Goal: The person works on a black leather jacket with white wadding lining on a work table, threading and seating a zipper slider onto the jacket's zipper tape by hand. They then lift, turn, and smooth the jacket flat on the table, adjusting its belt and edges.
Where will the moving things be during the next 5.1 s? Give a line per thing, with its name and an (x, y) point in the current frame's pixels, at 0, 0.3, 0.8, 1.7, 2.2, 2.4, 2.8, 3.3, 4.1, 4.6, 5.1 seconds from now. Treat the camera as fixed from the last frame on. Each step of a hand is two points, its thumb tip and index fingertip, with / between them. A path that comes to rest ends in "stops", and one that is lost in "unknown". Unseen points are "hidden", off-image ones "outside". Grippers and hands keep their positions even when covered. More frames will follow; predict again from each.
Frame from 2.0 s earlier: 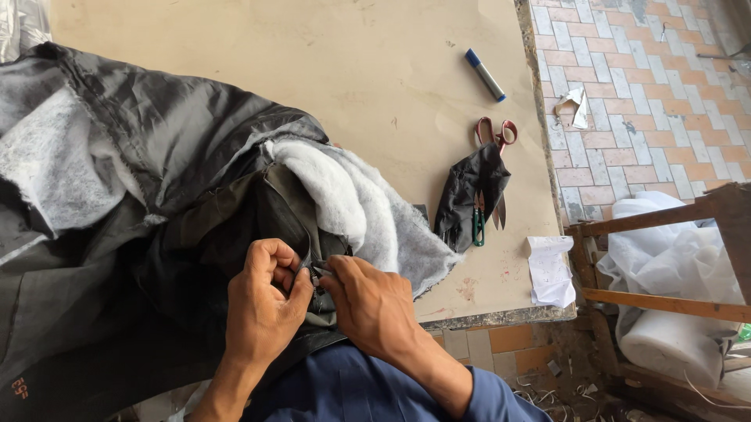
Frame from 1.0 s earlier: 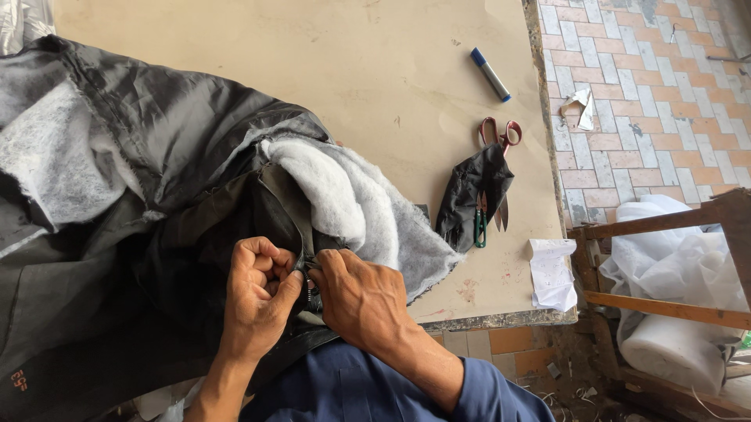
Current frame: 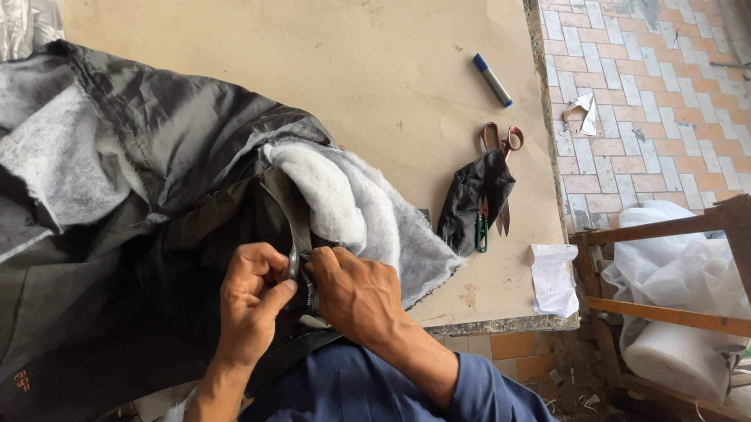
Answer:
small metal thread snips: (327, 252) (337, 244) hidden hidden hidden hidden (334, 232) (299, 248) (296, 242) (294, 240) hidden
left hand: (294, 281)/(288, 267) (316, 272)/(303, 264) (297, 260)/(292, 261) (292, 265)/(287, 270) (291, 265)/(288, 268) (299, 264)/(287, 264) (302, 247)/(293, 238) (286, 247)/(285, 244) (281, 253)/(285, 258) (277, 257)/(279, 262) (285, 247)/(277, 252)
right hand: (311, 269)/(325, 268) (334, 251)/(342, 242) (312, 264)/(323, 260) (304, 264)/(319, 258) (306, 259)/(316, 255) (310, 257)/(322, 255) (329, 239)/(336, 226) (307, 256)/(314, 249) (300, 253)/(316, 249) (296, 248)/(314, 246) (307, 237)/(316, 232)

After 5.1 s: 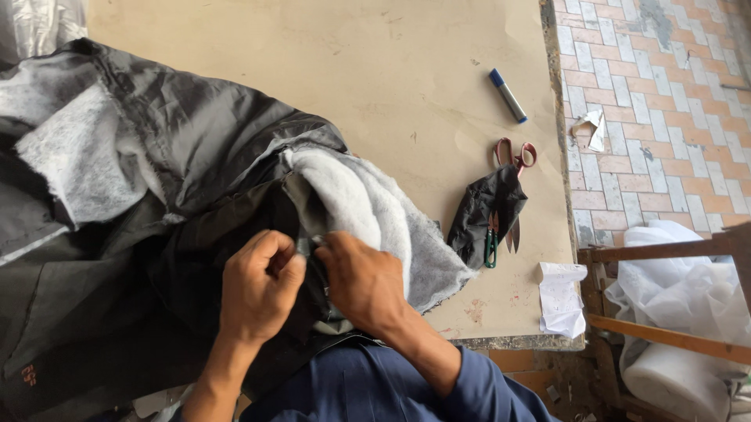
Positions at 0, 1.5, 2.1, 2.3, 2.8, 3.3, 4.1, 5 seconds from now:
small metal thread snips: hidden (295, 245) (294, 242) (295, 242) hidden hidden (293, 229) (287, 224)
left hand: (299, 258)/(291, 262) (282, 248)/(278, 224) (282, 250)/(280, 226) (284, 252)/(281, 227) (275, 255)/(280, 224) (274, 257)/(282, 223) (280, 224)/(277, 216) (270, 226)/(270, 226)
right hand: (321, 248)/(330, 244) (301, 255)/(315, 250) (298, 250)/(313, 249) (299, 252)/(315, 250) (296, 250)/(311, 248) (294, 243)/(309, 242) (297, 239)/(308, 233) (290, 230)/(306, 229)

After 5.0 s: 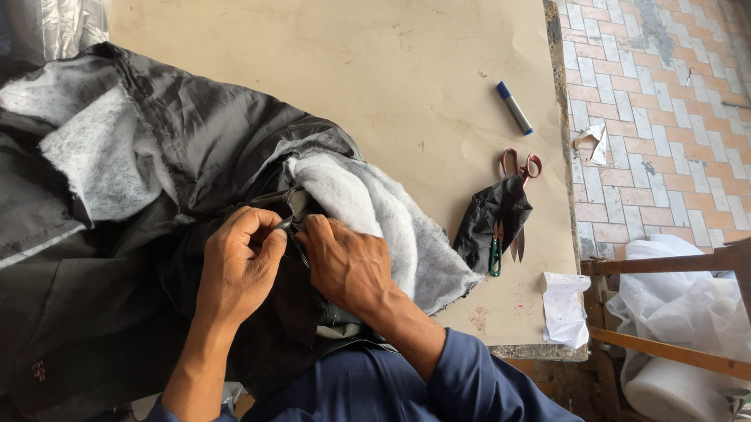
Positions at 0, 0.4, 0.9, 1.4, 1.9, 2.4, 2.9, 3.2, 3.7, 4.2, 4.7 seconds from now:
small metal thread snips: (298, 227) (295, 225) (314, 216) (332, 208) (288, 221) (284, 220) (280, 218) (278, 218) (273, 219) (268, 220) (319, 211)
left hand: (282, 230)/(281, 229) (270, 232)/(272, 236) (272, 237)/(271, 237) (304, 223)/(277, 212) (275, 218)/(270, 207) (274, 223)/(270, 212) (262, 216)/(260, 215) (256, 220)/(262, 217) (258, 225)/(257, 221) (245, 228)/(247, 226) (226, 245)/(215, 226)
right hand: (300, 234)/(316, 233) (299, 231)/(312, 228) (293, 225)/(306, 225) (326, 216)/(333, 206) (292, 230)/(306, 221) (290, 224)/(300, 215) (294, 220)/(300, 217) (282, 226)/(300, 224) (293, 224)/(292, 217) (272, 231)/(287, 221) (319, 220)/(327, 211)

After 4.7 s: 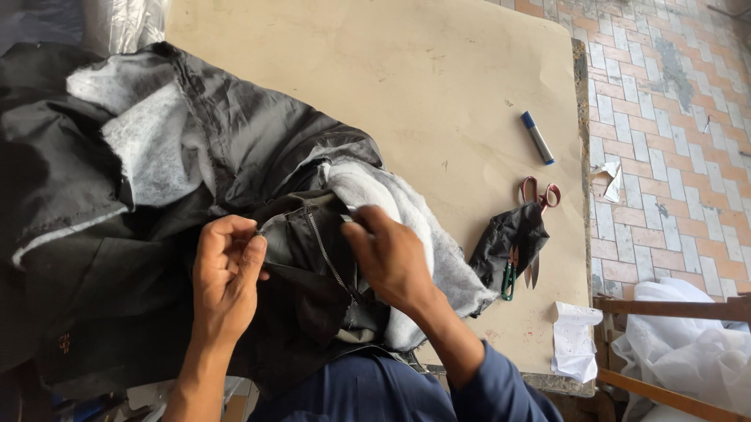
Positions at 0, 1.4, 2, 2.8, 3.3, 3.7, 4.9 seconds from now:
black leather jacket with white wadding lining: (250, 219) (271, 242) (265, 239) (277, 236) (292, 246) stops
small metal thread snips: (351, 219) (378, 329) (348, 360) (443, 291) (466, 299) (360, 350) (345, 329)
left hand: (263, 242)/(254, 224) (338, 296)/(335, 289) (309, 311)/(316, 276) (292, 261)/(295, 253) (350, 314)/(368, 301) (338, 309)/(347, 306) (353, 313)/(347, 309)
right hand: (351, 227)/(358, 220) (361, 335)/(364, 335) (312, 363)/(342, 346) (446, 263)/(434, 278) (454, 293)/(452, 279) (355, 352)/(360, 342) (339, 338)/(344, 347)

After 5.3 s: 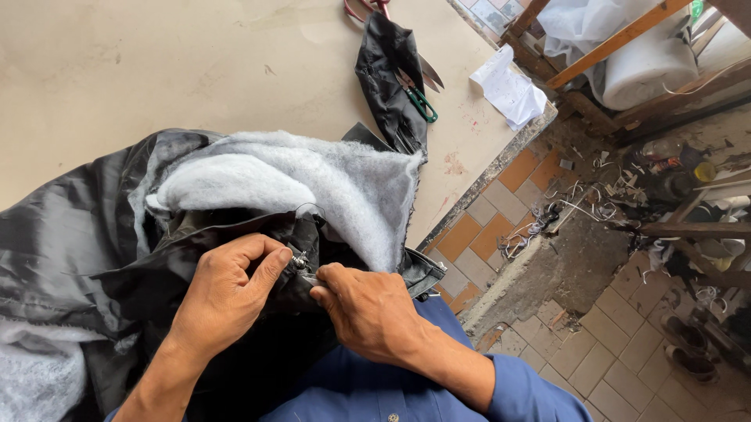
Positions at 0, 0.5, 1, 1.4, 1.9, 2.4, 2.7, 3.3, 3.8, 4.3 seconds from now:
black leather jacket with white wadding lining: (182, 279) (173, 278) (170, 278) (166, 279) (165, 281) (163, 281) stops
small metal thread snips: (313, 279) (305, 272) (299, 269) (311, 262) (290, 271) (288, 263) (285, 262) (281, 261) (281, 256) (282, 252)
left hand: (289, 252)/(289, 260) (274, 246)/(265, 247) (280, 244)/(272, 246) (283, 257)/(260, 247) (280, 238)/(256, 256) (286, 242)/(258, 254) (268, 227)/(246, 241) (276, 235)/(252, 250) (264, 225)/(246, 236) (279, 232)/(248, 250)
right hand: (315, 293)/(325, 284) (311, 281)/(322, 276) (301, 281)/(319, 276) (312, 275)/(321, 265) (295, 287)/(306, 276) (292, 277)/(310, 272) (287, 275)/(307, 270) (285, 277)/(305, 270) (283, 270)/(305, 267) (283, 265)/(302, 262)

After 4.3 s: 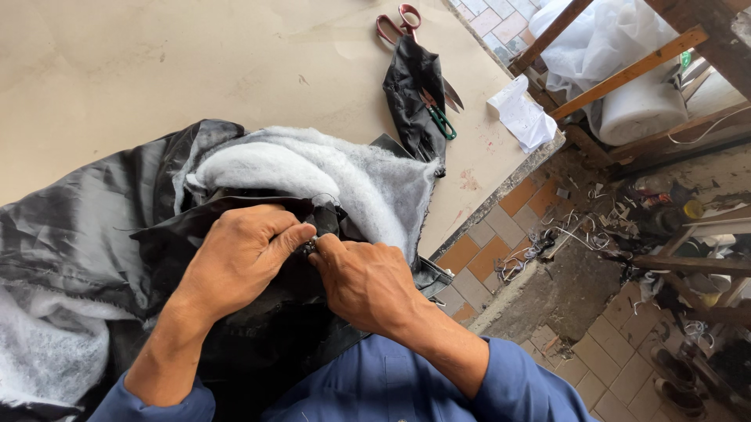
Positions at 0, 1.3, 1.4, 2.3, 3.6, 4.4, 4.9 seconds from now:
small metal thread snips: (312, 246) (309, 246) (310, 246) (310, 247) (335, 252) (301, 239) (297, 237)
left hand: (315, 226)/(281, 241) (302, 218)/(283, 228) (299, 215)/(283, 223) (287, 209)/(263, 229) (315, 238)/(290, 225) (298, 215)/(273, 232) (276, 202)/(254, 218)
right hand: (312, 259)/(330, 258) (311, 260)/(329, 260) (312, 260)/(329, 260) (312, 261)/(330, 260) (332, 267)/(339, 254) (303, 251)/(324, 254) (295, 249)/(319, 249)

